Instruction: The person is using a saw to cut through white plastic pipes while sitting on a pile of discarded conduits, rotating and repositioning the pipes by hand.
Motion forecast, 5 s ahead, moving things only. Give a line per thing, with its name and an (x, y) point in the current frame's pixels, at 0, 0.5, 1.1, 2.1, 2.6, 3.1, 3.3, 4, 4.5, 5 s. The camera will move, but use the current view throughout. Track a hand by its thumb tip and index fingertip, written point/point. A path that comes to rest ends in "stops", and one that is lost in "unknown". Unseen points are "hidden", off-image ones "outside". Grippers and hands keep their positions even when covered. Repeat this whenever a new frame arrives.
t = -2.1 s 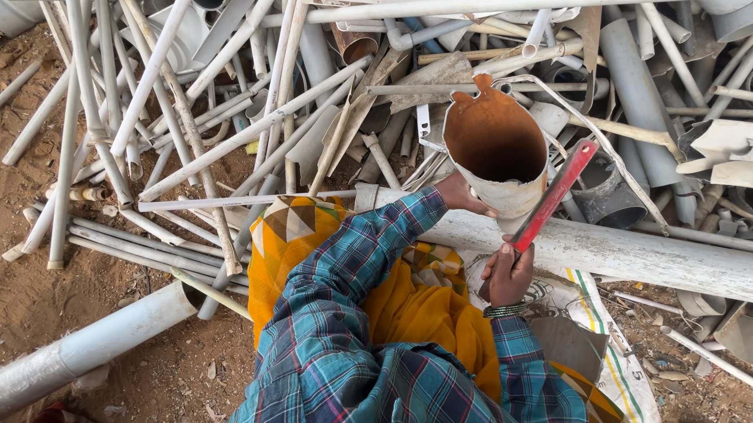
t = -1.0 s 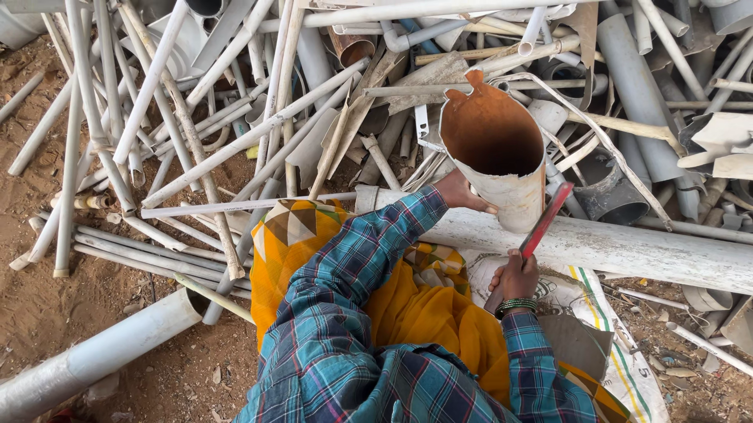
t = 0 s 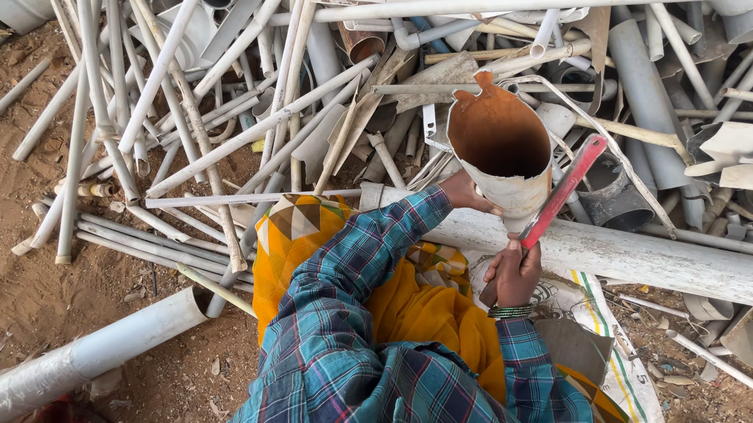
red metal saw blade: (553, 206) (553, 206) (535, 237) (550, 220) (550, 202) (555, 203) (540, 237) (558, 207) (547, 226) (534, 241)

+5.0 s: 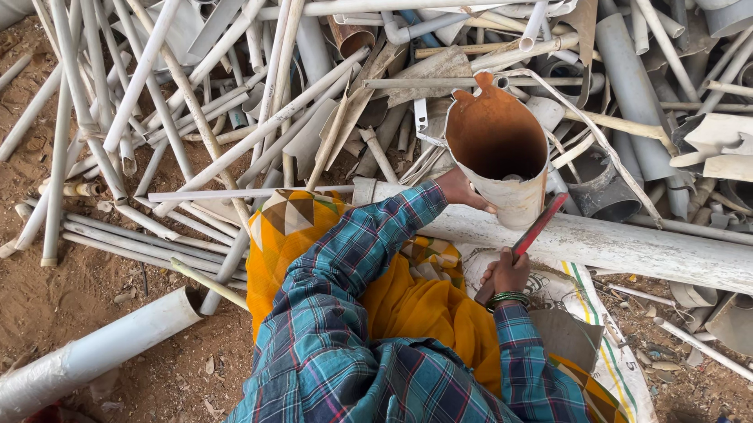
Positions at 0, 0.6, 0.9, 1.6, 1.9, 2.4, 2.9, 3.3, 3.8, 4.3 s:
broken white pipe with rust-colored interior: (502, 162) (502, 163) (503, 163) (501, 163) (499, 163) (504, 162) (501, 164) (512, 162) (467, 133) (455, 131)
red metal saw blade: (529, 237) (555, 196) (542, 226) (547, 214) (554, 194) (556, 197) (542, 218) (548, 207) (545, 206) (523, 196)
left hand: (492, 216)/(504, 176) (491, 218)/(501, 180) (492, 215)/(502, 178) (490, 216)/(503, 183) (490, 215)/(502, 181) (492, 214)/(502, 179) (490, 215)/(502, 181) (503, 214)/(506, 166) (482, 184)/(477, 157) (473, 177)/(464, 149)
right hand: (503, 245)/(505, 248) (513, 237)/(513, 232) (515, 240)/(511, 243) (518, 238)/(510, 238) (518, 236)/(510, 231) (517, 234)/(513, 231) (513, 238)/(509, 238) (515, 235)/(510, 235) (508, 230)/(505, 233) (493, 230)/(492, 231)

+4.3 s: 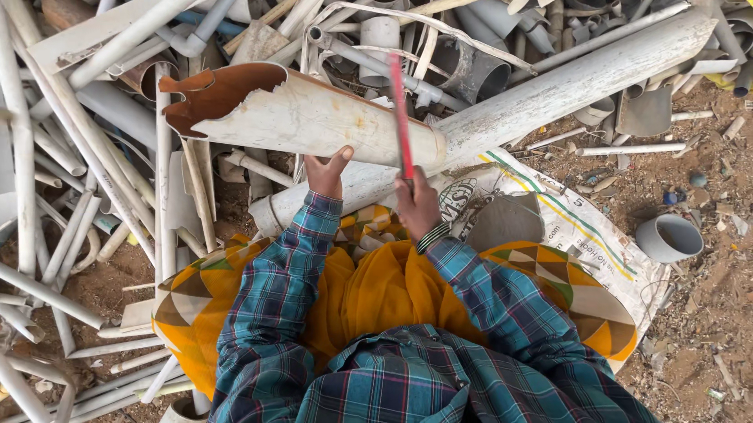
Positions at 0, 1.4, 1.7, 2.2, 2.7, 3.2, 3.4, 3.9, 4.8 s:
red metal saw blade: (402, 135) (367, 140) (428, 151) (396, 132) (385, 129) (388, 132) (438, 161) (425, 149) (413, 136)
left hand: (350, 147)/(329, 127) (350, 143)/(325, 129) (354, 147)/(329, 129) (355, 149)/(338, 130) (361, 156)/(349, 139) (356, 152)/(339, 133) stops
right hand: (398, 182)/(400, 181) (384, 186)/(387, 180) (410, 173)/(411, 176) (397, 183)/(396, 181) (394, 186)/(394, 182) (395, 185)/(394, 180) (414, 177)/(416, 181) (408, 179)/(409, 181) (404, 178)/(404, 178)

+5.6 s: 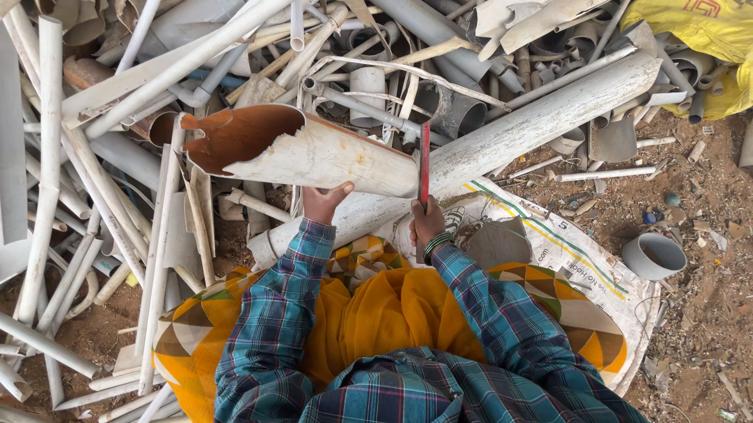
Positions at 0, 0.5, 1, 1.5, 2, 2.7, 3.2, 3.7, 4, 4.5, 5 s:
broken white pipe with rust-colored interior: (306, 149) (309, 151) (312, 150) (311, 149) (310, 151) (310, 152) (322, 157) (320, 157) (322, 162) (326, 172) (340, 180)
red metal saw blade: (424, 179) (411, 167) (403, 161) (381, 155) (399, 154) (405, 162) (396, 146) (406, 155) (396, 150) (395, 152) (405, 151)
left hand: (353, 185)/(339, 169) (353, 181)/(338, 165) (357, 184)/(339, 166) (357, 185)/(344, 167) (355, 189)/(345, 171) (356, 188)/(343, 167) (364, 199)/(354, 170) (366, 194)/(356, 169) (365, 197)/(353, 167) (369, 210)/(357, 160) (366, 198)/(352, 168)
right hand: (407, 199)/(409, 204) (402, 200)/(401, 204) (399, 201)/(395, 201) (393, 203)/(390, 203) (400, 199)/(398, 198) (400, 200)/(399, 201) (401, 199)/(399, 198) (400, 200)/(399, 202) (400, 199)/(397, 199) (395, 201)/(392, 200) (400, 196)/(400, 198)

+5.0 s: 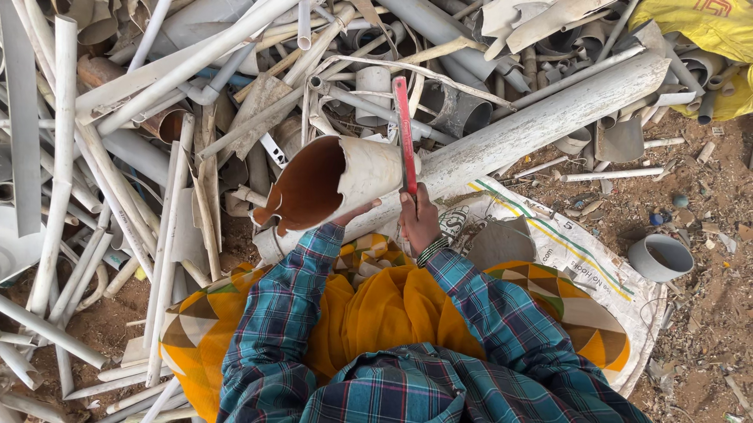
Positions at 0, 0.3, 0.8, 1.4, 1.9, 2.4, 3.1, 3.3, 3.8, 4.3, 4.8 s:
broken white pipe with rust-colored interior: (344, 179) (322, 156) (334, 153) (335, 152) (381, 192) (356, 167) (361, 196) (357, 195) (359, 190) (355, 189) (360, 185)
red metal saw blade: (407, 149) (394, 154) (403, 158) (434, 185) (413, 179) (406, 177) (394, 150) (401, 174) (385, 182) (389, 173) (436, 152)
left hand: (369, 196)/(355, 166) (368, 185)/(352, 167) (375, 188)/(360, 167) (372, 186)/(356, 165) (370, 187)/(379, 168) (385, 202)/(365, 175) (384, 212)/(374, 159) (380, 217)/(354, 173) (375, 212)/(347, 167) (376, 206)/(344, 167) (271, 188)/(257, 201)
right hand: (402, 194)/(403, 196) (399, 199)/(396, 199) (405, 198)/(401, 200) (423, 203)/(422, 208) (406, 209)/(403, 209) (400, 207)/(404, 211) (408, 196)/(414, 187) (403, 210)/(414, 200) (403, 207)/(408, 198) (406, 200)/(415, 192) (434, 188)/(445, 180)

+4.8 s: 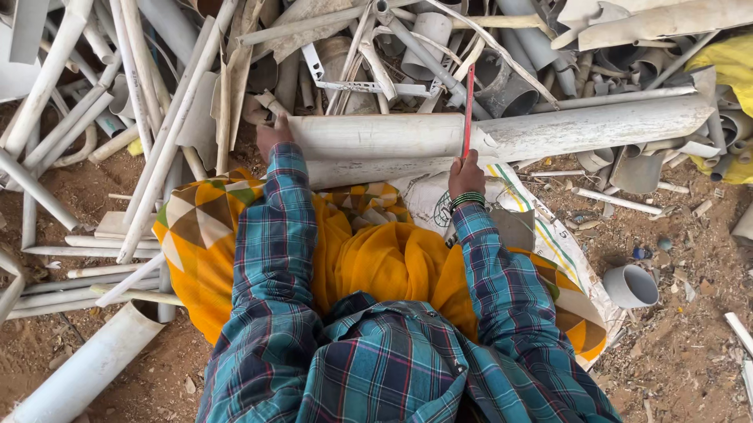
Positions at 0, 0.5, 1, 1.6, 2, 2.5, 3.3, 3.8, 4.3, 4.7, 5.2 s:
broken white pipe with rust-colored interior: (379, 136) (399, 117) (453, 124) (446, 135) (522, 146) (547, 78) (507, 159) (443, 38) (391, 70) (400, 133) (414, 102)
red metal saw blade: (467, 123) (482, 115) (509, 122) (495, 156) (619, 139) (524, 158) (554, 70) (608, 76) (553, 82) (531, 91) (553, 101)
left hand: (285, 113)/(266, 123) (319, 103)/(311, 101) (453, 189)/(433, 179) (431, 197)/(400, 194) (415, 202)/(445, 122) (495, 159)/(458, 65) (496, 160)/(485, 109) (492, 130)/(474, 58) (407, 87)/(353, 83) (375, 113)/(351, 131) (459, 160)/(481, 135)
right hand: (454, 160)/(467, 155) (462, 148)/(477, 143) (483, 144)/(482, 149) (496, 149)/(484, 149) (560, 136)/(554, 123) (575, 120)/(583, 92) (542, 160)/(544, 128) (587, 129)/(577, 110) (538, 135)/(536, 120) (521, 144)/(528, 125) (543, 135)/(550, 114)

